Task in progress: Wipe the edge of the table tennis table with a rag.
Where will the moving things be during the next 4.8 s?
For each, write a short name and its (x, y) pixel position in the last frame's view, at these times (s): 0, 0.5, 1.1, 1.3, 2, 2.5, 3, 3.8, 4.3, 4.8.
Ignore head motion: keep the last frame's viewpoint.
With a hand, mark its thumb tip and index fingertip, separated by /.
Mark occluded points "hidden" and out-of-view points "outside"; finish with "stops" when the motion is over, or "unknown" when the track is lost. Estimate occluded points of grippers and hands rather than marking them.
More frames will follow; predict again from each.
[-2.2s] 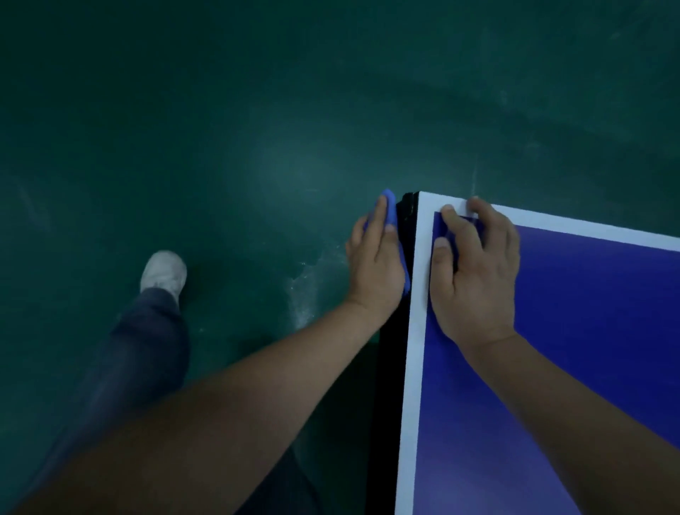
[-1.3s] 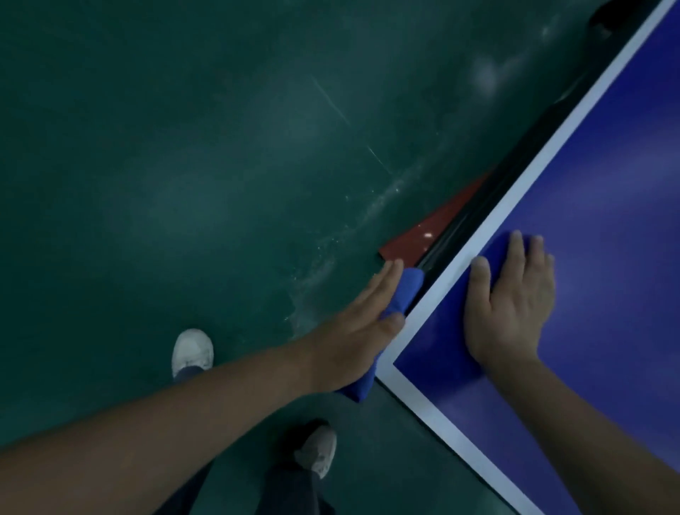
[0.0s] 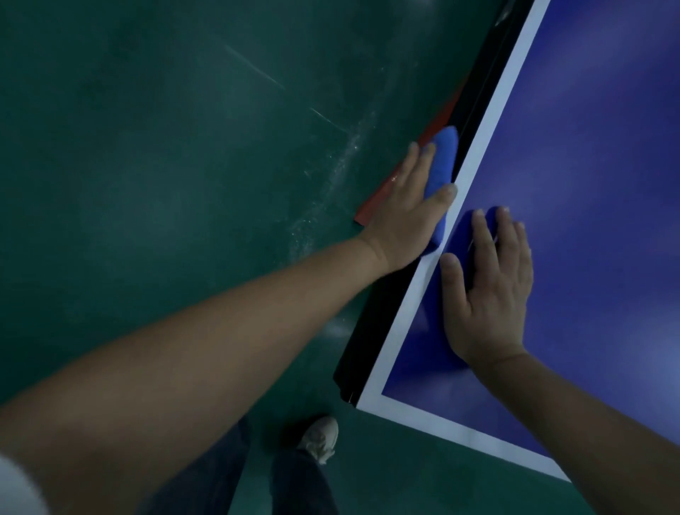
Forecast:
blue rag: (440, 181) (449, 175) (445, 185) (471, 115) (472, 115) (503, 46) outside (523, 2) outside outside
left hand: (447, 187)/(424, 146) (456, 181)/(434, 136) (456, 195)/(438, 135) (484, 125)/(465, 74) (491, 121)/(473, 67) (522, 48)/(494, 12) outside (543, 13)/outside outside outside
right hand: (454, 253)/(482, 212) (453, 253)/(481, 212) (479, 222)/(481, 202) (535, 109)/(556, 85) (544, 91)/(564, 72) (544, 86)/(558, 74) outside outside outside outside

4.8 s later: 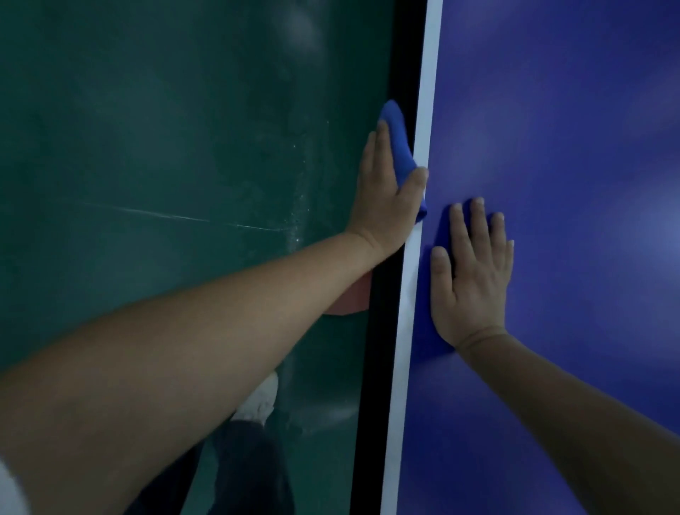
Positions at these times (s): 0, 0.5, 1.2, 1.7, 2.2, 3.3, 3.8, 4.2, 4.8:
blue rag: (403, 158) (404, 179) (417, 26) (417, 6) (417, 28) outside outside outside outside
left hand: (417, 168)/(379, 126) (419, 190)/(381, 142) (433, 23)/outside outside (436, 24)/outside outside outside outside outside
right hand: (444, 246)/(466, 204) (440, 246)/(456, 208) (462, 19)/outside (461, 21)/outside (458, 23)/outside outside outside outside outside

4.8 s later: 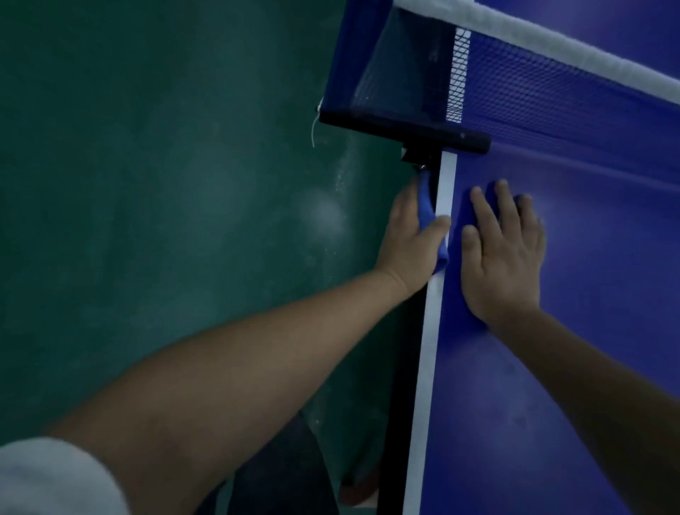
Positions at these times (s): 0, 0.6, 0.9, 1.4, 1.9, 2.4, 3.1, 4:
blue rag: (427, 214) (426, 237) (425, 256) (432, 263) (413, 284) (249, 137) (395, 2) (452, 11)
left hand: (441, 218)/(408, 180) (432, 235)/(410, 202) (428, 249)/(411, 215) (435, 262)/(421, 221) (405, 245)/(406, 234) (234, 90)/(240, 62) outside (467, 4)/outside
right hand: (475, 226)/(482, 191) (475, 228)/(483, 192) (476, 228)/(483, 192) (477, 228)/(484, 193) (473, 227)/(479, 192) (461, 107)/(473, 87) outside outside

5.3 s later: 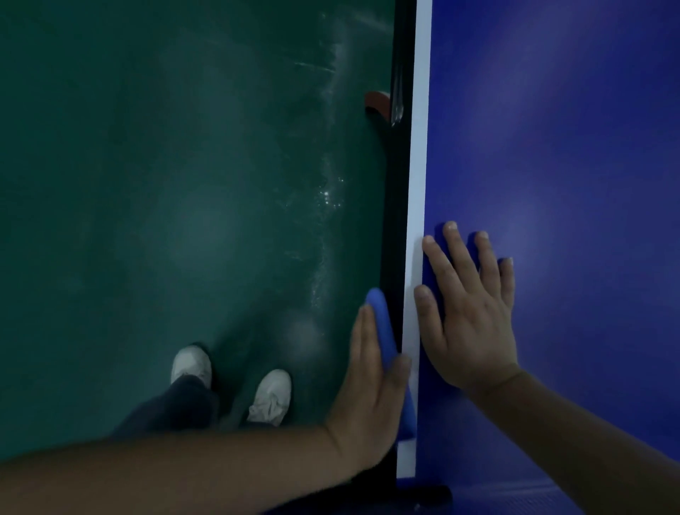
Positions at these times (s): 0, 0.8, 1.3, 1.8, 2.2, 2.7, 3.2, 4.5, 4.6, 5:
blue rag: (390, 356) (401, 183) (406, 104) (406, 95) (404, 174) (398, 153) (404, 133) (410, 46) outside (409, 36)
left hand: (404, 359)/(367, 306) (412, 184)/(378, 149) (416, 97)/(381, 77) (417, 85)/(386, 64) (419, 184)/(385, 135) (427, 156)/(385, 122) (428, 132)/(390, 108) (434, 40)/(397, 19) outside (433, 30)/(398, 14)
right hand: (425, 284)/(430, 239) (430, 244)/(436, 228) (452, 96)/(466, 64) (453, 100)/(469, 65) (454, 100)/(470, 67) (453, 98)/(469, 65) (453, 100)/(469, 68) outside outside outside

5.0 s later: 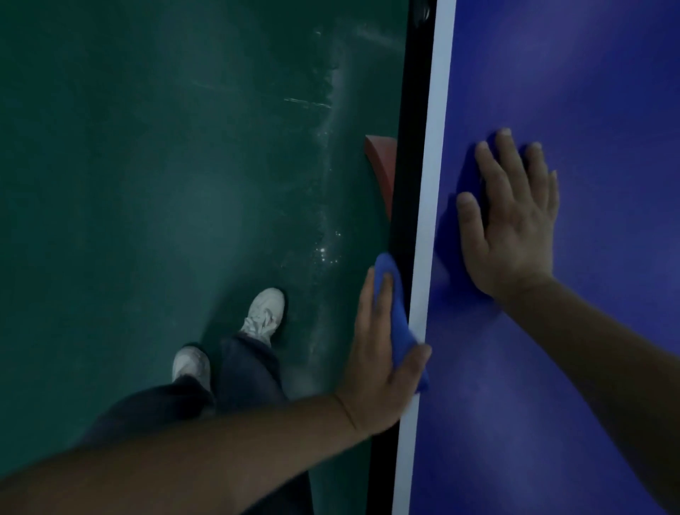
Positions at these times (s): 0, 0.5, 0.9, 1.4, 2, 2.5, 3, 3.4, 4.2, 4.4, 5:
blue rag: (401, 324) (410, 351) (421, 212) (414, 180) (420, 166) (417, 191) (421, 133) outside outside outside outside
left hand: (428, 332)/(391, 270) (452, 392)/(389, 297) (466, 252)/(394, 165) (452, 197)/(393, 137) (451, 179)/(400, 118) (453, 203)/(407, 140) (451, 149)/(407, 90) outside outside outside outside
right hand: (469, 191)/(488, 144) (472, 189)/(489, 144) (480, 187)/(496, 141) (481, 187)/(492, 144) (478, 189)/(490, 148) (474, 168)/(491, 139) outside outside outside outside outside

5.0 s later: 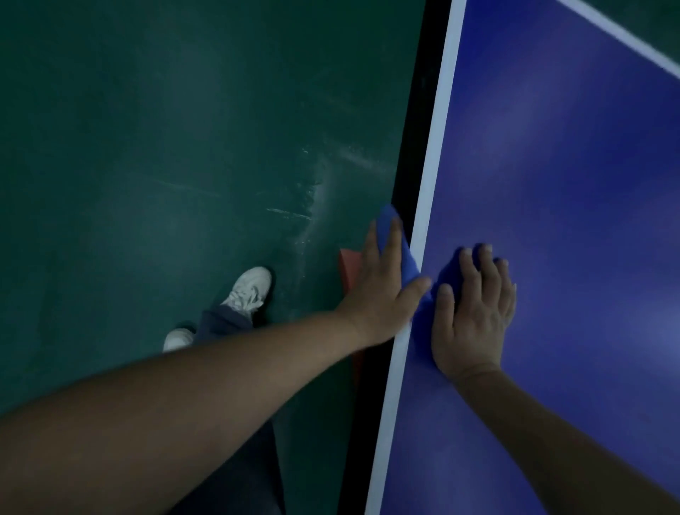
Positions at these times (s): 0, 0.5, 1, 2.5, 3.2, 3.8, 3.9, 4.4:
blue rag: (405, 258) (408, 237) (418, 179) (421, 149) (445, 8) outside (405, 43) outside
left hand: (429, 272)/(393, 215) (431, 255)/(397, 197) (442, 187)/(409, 139) (449, 164)/(414, 107) (464, 14)/outside outside (400, 13)/(399, 21) outside
right hand: (448, 285)/(467, 251) (475, 121)/(492, 92) (477, 118)/(494, 89) (476, 116)/(490, 84) outside outside outside outside

